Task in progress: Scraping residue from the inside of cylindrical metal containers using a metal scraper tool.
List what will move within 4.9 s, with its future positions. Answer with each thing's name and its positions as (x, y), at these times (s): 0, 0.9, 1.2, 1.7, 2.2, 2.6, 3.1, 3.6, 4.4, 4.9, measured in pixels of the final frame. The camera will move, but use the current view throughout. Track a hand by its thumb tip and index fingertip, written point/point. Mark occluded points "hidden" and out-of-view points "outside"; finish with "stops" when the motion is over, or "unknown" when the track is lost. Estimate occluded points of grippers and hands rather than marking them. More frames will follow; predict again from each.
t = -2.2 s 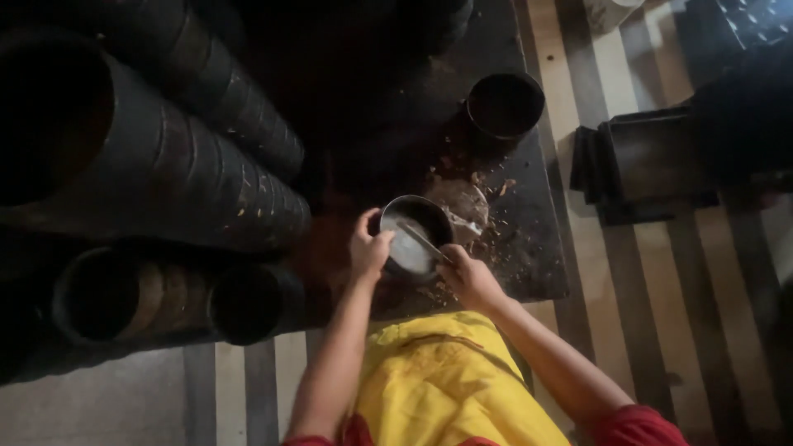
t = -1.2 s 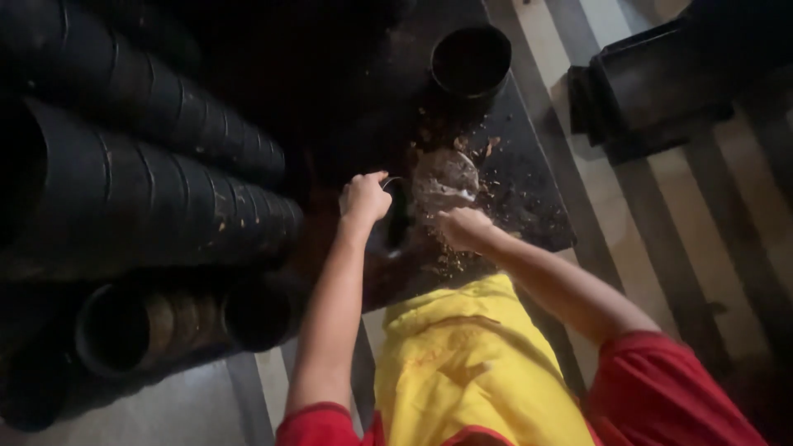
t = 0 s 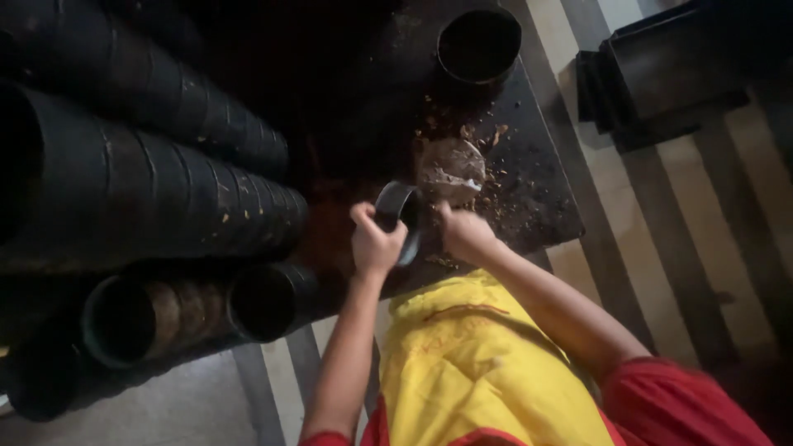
metal scraper blade: (429, 213) (495, 155) (435, 254) (460, 218) (450, 182) (429, 215) (505, 107) hidden hidden hidden
round black metal tin: (399, 223) (408, 191) (401, 189) (389, 200) (397, 200) (382, 208) (257, 327) (251, 320) stops
round black metal tin: (478, 48) (478, 48) (478, 48) (478, 48) (478, 48) (478, 48) (453, 106) (397, 197) (394, 230) (393, 230)
left hand: (397, 215)/(373, 196) (377, 206)/(349, 187) (391, 195)/(407, 181) (402, 225)/(410, 237) (410, 227)/(416, 245) (397, 239)/(402, 257) (261, 355)/(260, 361) (390, 246)/(362, 226) (380, 196)/(386, 184) (389, 192)/(399, 182)
right hand: (444, 233)/(441, 211) (495, 202)/(492, 195) (457, 261)/(458, 259) (458, 246)/(462, 236) (459, 221)/(458, 216) (456, 239)/(454, 232) (496, 132)/(500, 94) (437, 231)/(437, 218) (428, 222)/(429, 216) (440, 221)/(440, 215)

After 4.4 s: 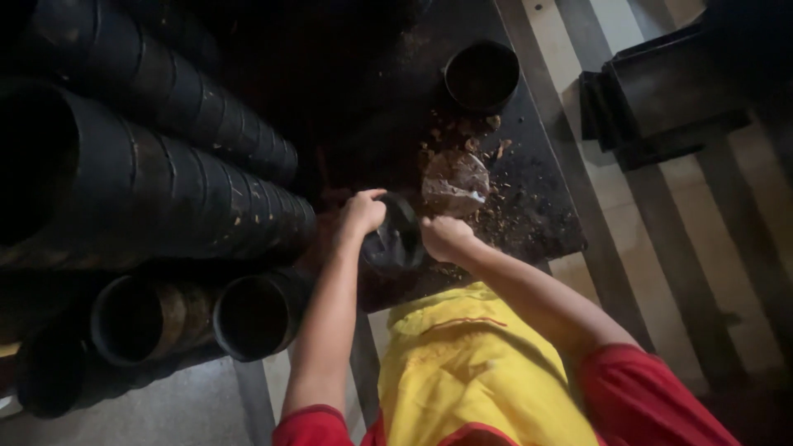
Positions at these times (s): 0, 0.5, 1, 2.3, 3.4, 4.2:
metal scraper blade: hidden hidden hidden (436, 207) (450, 188) (457, 206)
round black metal tin: (392, 232) (391, 232) (393, 221) (411, 214) (414, 200) (397, 225)
left hand: (379, 201)/(385, 190) (388, 197)/(397, 187) (385, 211)/(386, 180) (408, 234)/(394, 201) (412, 218)/(384, 177) (386, 224)/(370, 208)
right hand: (427, 226)/(428, 221) (439, 225)/(439, 219) (430, 235)/(433, 224) (450, 237)/(448, 219) (462, 213)/(460, 211) (474, 223)/(468, 218)

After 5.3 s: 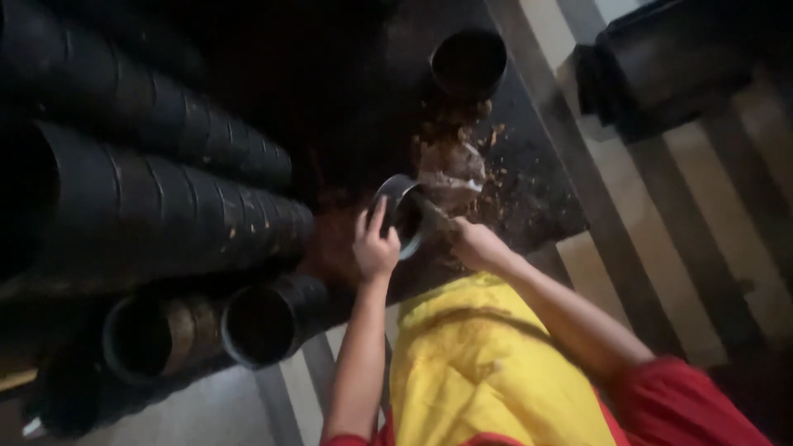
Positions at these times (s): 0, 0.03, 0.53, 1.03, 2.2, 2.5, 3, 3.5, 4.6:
metal scraper blade: (436, 216) (442, 208) (448, 195) (472, 201) (465, 105) (454, 145) (436, 213) (430, 220) hidden
round black metal tin: (396, 217) (396, 216) (399, 218) (384, 209) (261, 320) (237, 342) stops
round black metal tin: (468, 66) (468, 66) (468, 66) (468, 66) (454, 104) (416, 180) (406, 213) (401, 213) (410, 233)
left hand: (390, 226)/(384, 196) (388, 228)/(379, 197) (388, 224)/(368, 193) (364, 220)/(343, 209) unknown
right hand: (452, 247)/(450, 237) (456, 240)/(455, 229) (472, 216)/(470, 211) (466, 203)/(470, 214) (468, 129)/(472, 128) (462, 196)/(455, 199) (447, 222)/(443, 207) (443, 224)/(445, 216) (443, 243)/(445, 225)

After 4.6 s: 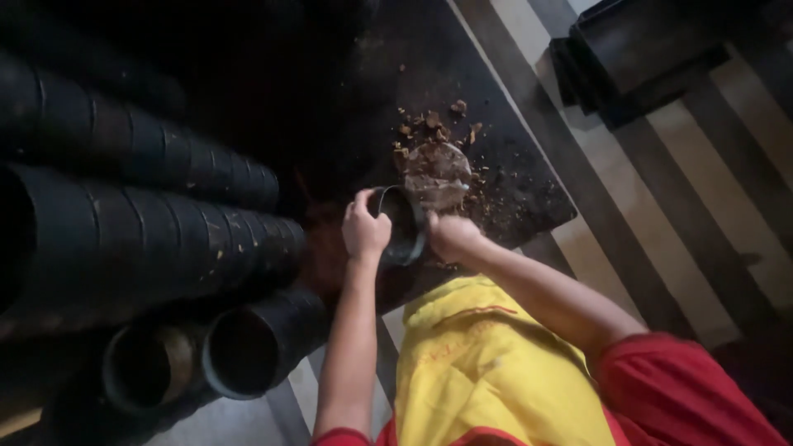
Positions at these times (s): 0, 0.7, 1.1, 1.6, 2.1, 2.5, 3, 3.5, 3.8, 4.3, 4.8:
metal scraper blade: hidden (429, 202) (433, 195) (438, 186) (444, 176) (448, 221) (477, 187) (416, 236) (385, 270) (310, 292) (306, 273)
round black metal tin: (396, 225) (400, 227) (397, 207) (387, 218) (400, 193) (370, 182) (361, 219) (268, 343) (272, 338) (285, 328) (288, 318)
short stack of black metal tins: (295, 326) (295, 326) (295, 326) (295, 326) (295, 326) (295, 326) (295, 326) (295, 326) (295, 326) (306, 348) (288, 357)
left hand: (377, 207)/(368, 188) (393, 222)/(372, 202) (387, 217)/(383, 185) (380, 214)/(359, 203) (401, 222)/(377, 225) (334, 215)/(327, 202) (314, 263)/(318, 247) (225, 396)/(228, 397) (228, 393)/(229, 394) (254, 382)/(253, 370) (252, 383)/(254, 366)
right hand: (435, 233)/(436, 215) (441, 228)/(442, 209) (450, 233)/(449, 214) (441, 247)/(439, 231) (450, 193)/(444, 193) (450, 225)/(454, 235) (481, 221)/(479, 218) (437, 264)/(433, 251) (398, 289)/(410, 284) (305, 305)/(309, 304) (304, 291)/(297, 285)

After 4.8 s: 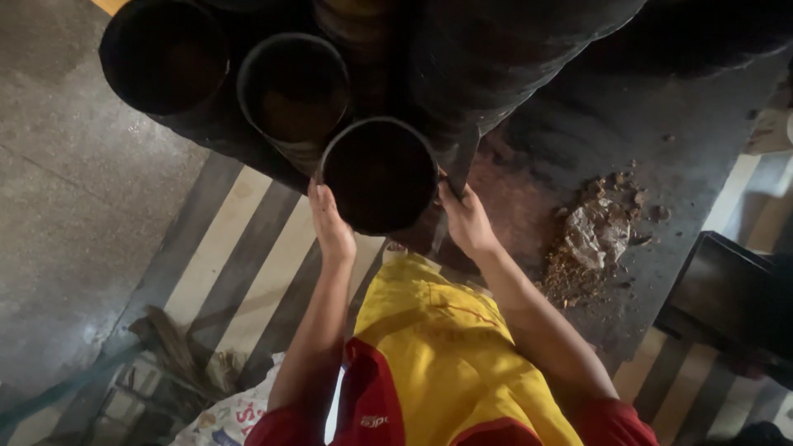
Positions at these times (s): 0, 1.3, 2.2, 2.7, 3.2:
metal scraper blade: (458, 176) (441, 209) (553, 264) outside hidden
round black metal tin: (378, 176) (377, 183) (300, 182) hidden hidden
short stack of black metal tins: (399, 221) (418, 216) (492, 236) stops
left hand: (319, 191)/(314, 173) (326, 210)/(343, 185) (335, 267)/(334, 280) (540, 278)/(533, 283) (632, 309)/(628, 311)
right hand: (443, 186)/(433, 171) (423, 220)/(417, 213) (547, 282)/(547, 279) outside/(600, 445) (650, 427)/(645, 420)

